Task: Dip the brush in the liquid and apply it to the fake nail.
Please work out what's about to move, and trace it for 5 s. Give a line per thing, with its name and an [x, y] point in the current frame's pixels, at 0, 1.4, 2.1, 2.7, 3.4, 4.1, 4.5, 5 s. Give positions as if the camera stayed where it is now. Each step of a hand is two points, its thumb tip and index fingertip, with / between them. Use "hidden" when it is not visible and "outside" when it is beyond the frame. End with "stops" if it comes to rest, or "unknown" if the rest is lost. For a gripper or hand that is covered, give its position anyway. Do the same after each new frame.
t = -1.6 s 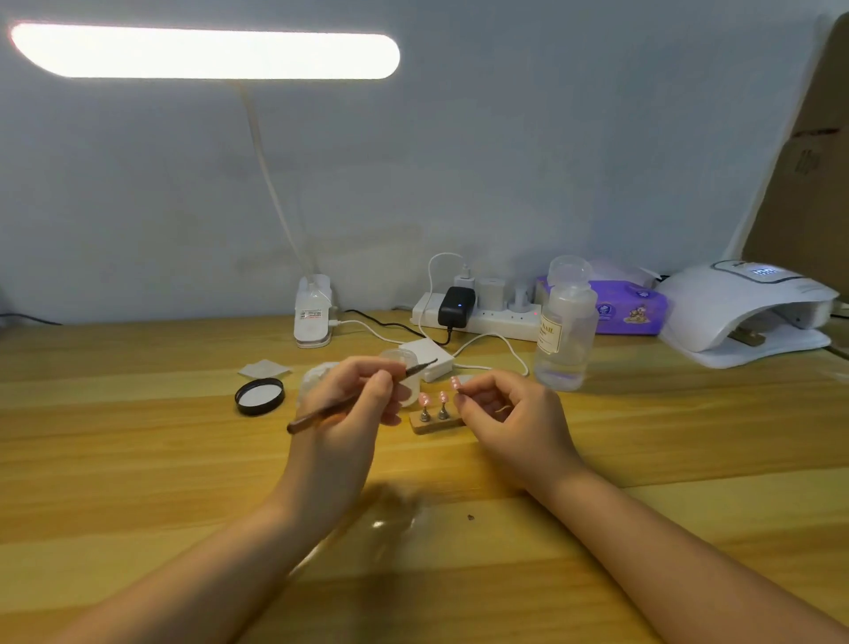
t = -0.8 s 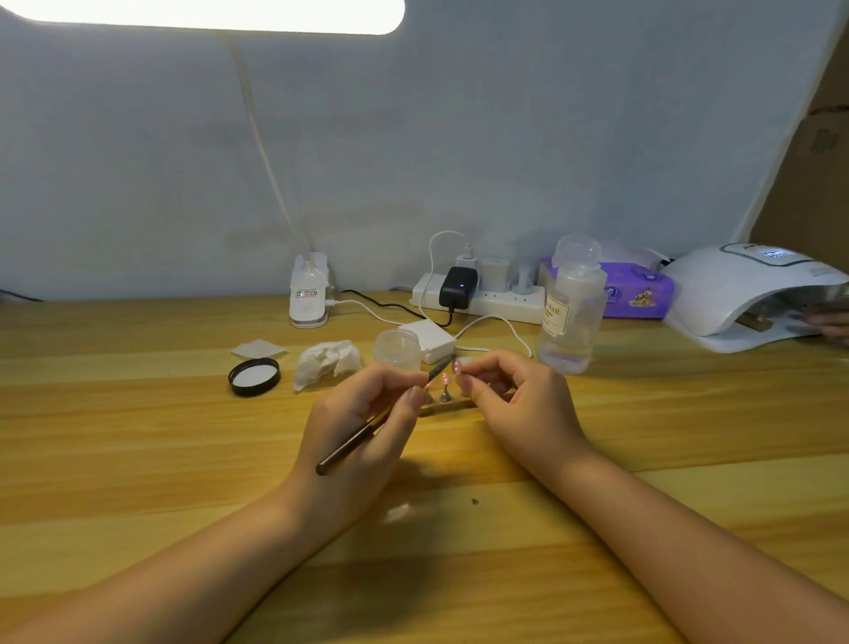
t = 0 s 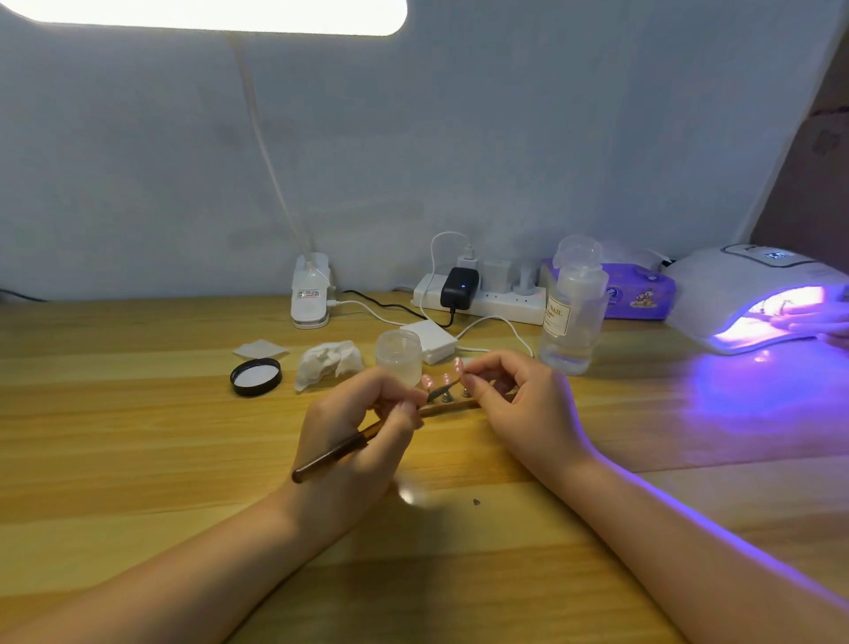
thin brown nail brush: [377, 429] [384, 404] [398, 425] [377, 420] [375, 427] [393, 426] [398, 428] [384, 431]
left hand: [414, 399]/[429, 400] [435, 384]/[430, 363] [430, 402]/[441, 382] [407, 397]/[428, 390] [408, 397]/[430, 392] [427, 404]/[440, 390] [432, 407]/[445, 391] [418, 403]/[439, 399]

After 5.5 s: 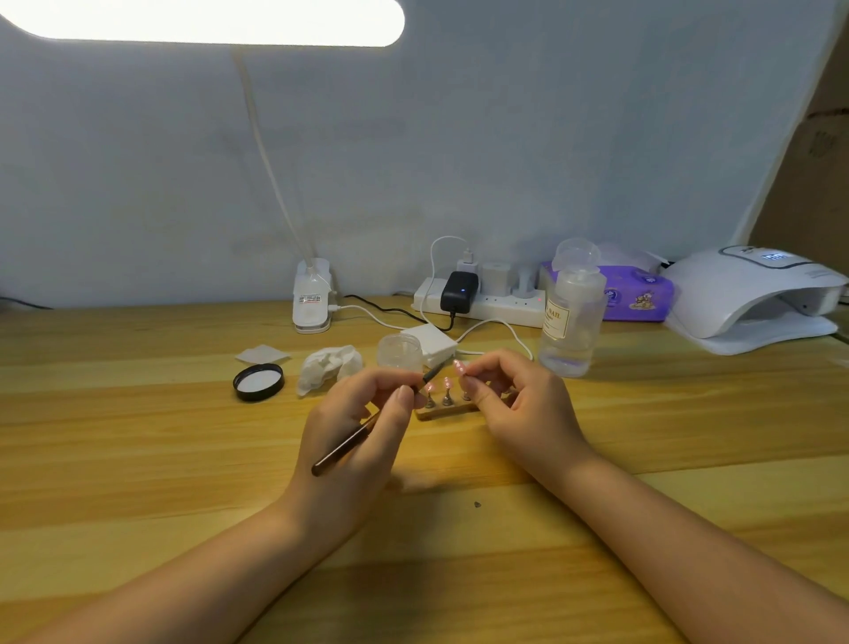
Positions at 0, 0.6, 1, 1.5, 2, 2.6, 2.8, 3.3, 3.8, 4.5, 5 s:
thin brown nail brush: [381, 414] [376, 410] [378, 420] [390, 420] [380, 430] [327, 333] [337, 292] [387, 309] [372, 294] [391, 416] [387, 434]
left hand: [411, 391]/[429, 380] [403, 384]/[423, 372] [413, 393]/[429, 383] [425, 399]/[438, 379] [413, 404]/[435, 399] [367, 325]/[382, 325] [362, 292]/[364, 313] [403, 317]/[399, 335] [382, 288]/[380, 317] [422, 389]/[434, 376] [426, 402]/[434, 398]

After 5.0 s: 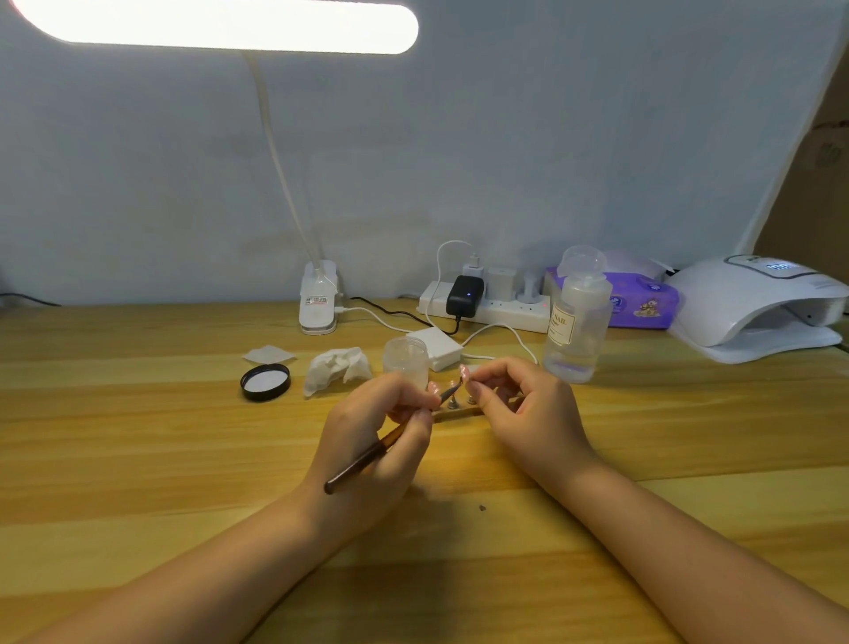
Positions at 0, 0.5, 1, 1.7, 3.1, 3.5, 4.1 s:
thin brown nail brush: [394, 436] [397, 442] [393, 427] [391, 413] hidden [399, 440] [405, 432]
left hand: [434, 405]/[441, 401] [440, 402]/[431, 412] [432, 398]/[442, 388] [427, 389]/[437, 375] unknown

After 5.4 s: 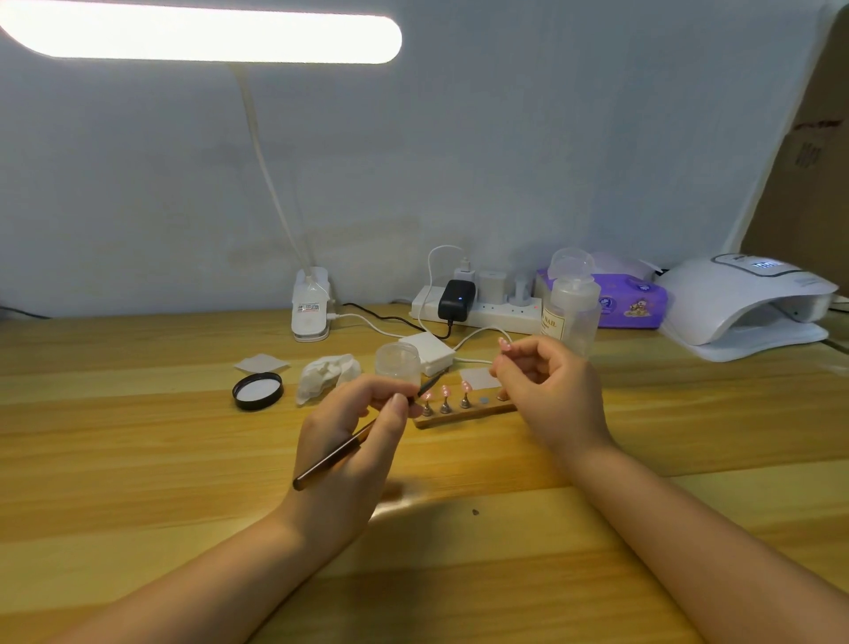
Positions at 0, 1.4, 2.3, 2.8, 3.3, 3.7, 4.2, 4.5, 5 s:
thin brown nail brush: [369, 428] [374, 430] [338, 320] [384, 325] [367, 307] [336, 326] [399, 422] stops
pink fake nail on metal peg: [504, 348] [471, 396] stops
pink fake nail on metal peg: [504, 393] hidden [487, 371] [484, 372] [484, 370] [477, 369] [468, 375] stops
left hand: [403, 397]/[425, 391] [408, 400]/[425, 391] [369, 317]/[380, 319] [394, 339]/[391, 349] [380, 311]/[385, 325] [374, 320]/[384, 318] [433, 397]/[441, 389] [435, 398]/[441, 395] [438, 403]/[443, 399]
right hand: [497, 355]/[497, 353] [481, 388]/[501, 399] [484, 377]/[480, 368] [479, 377]/[482, 369] [481, 376]/[478, 370] [471, 377]/[470, 373] stops

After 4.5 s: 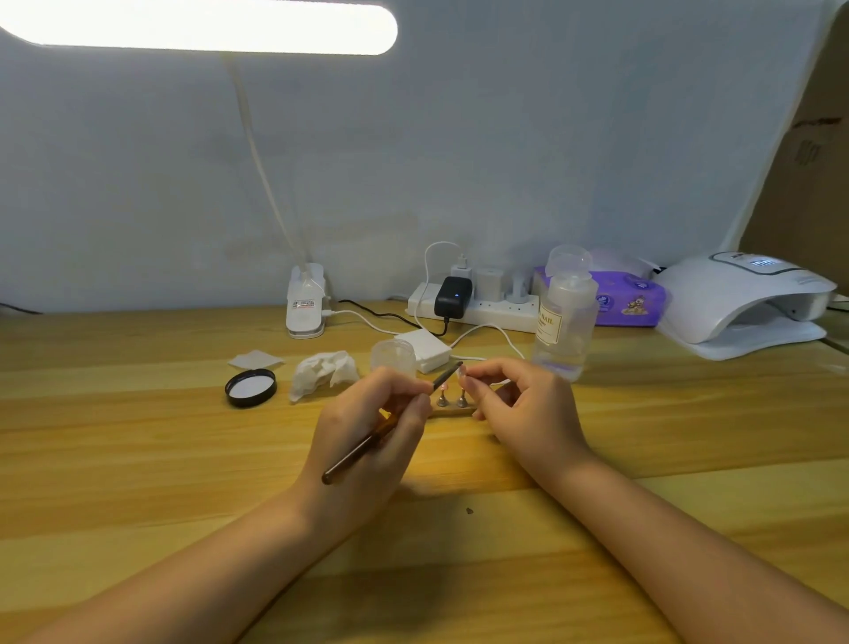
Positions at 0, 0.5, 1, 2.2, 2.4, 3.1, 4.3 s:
thin brown nail brush: [391, 421] [393, 424] [387, 428] [377, 405] [383, 408] [378, 426] [380, 415]
left hand: [429, 395]/[436, 392] [433, 401]/[437, 397] [424, 398]/[432, 403] [412, 383]/[422, 381] [417, 389]/[428, 382] [416, 399]/[431, 400] [420, 391]/[430, 392]

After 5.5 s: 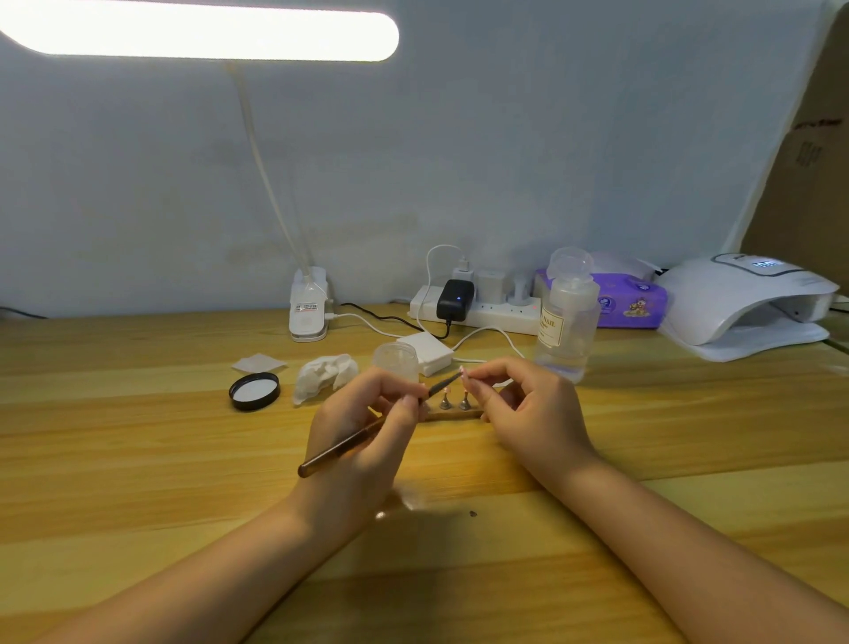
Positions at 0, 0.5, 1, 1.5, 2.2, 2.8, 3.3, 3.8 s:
thin brown nail brush: [379, 422] [395, 418] [401, 428] [387, 430] [379, 431] [397, 411] [406, 427] [402, 433]
left hand: [417, 397]/[431, 393] [431, 396]/[443, 384] [436, 405]/[446, 393] [426, 400]/[442, 400] [415, 403]/[432, 401] [435, 396]/[438, 368] [425, 404]/[447, 385] [416, 405]/[444, 393]

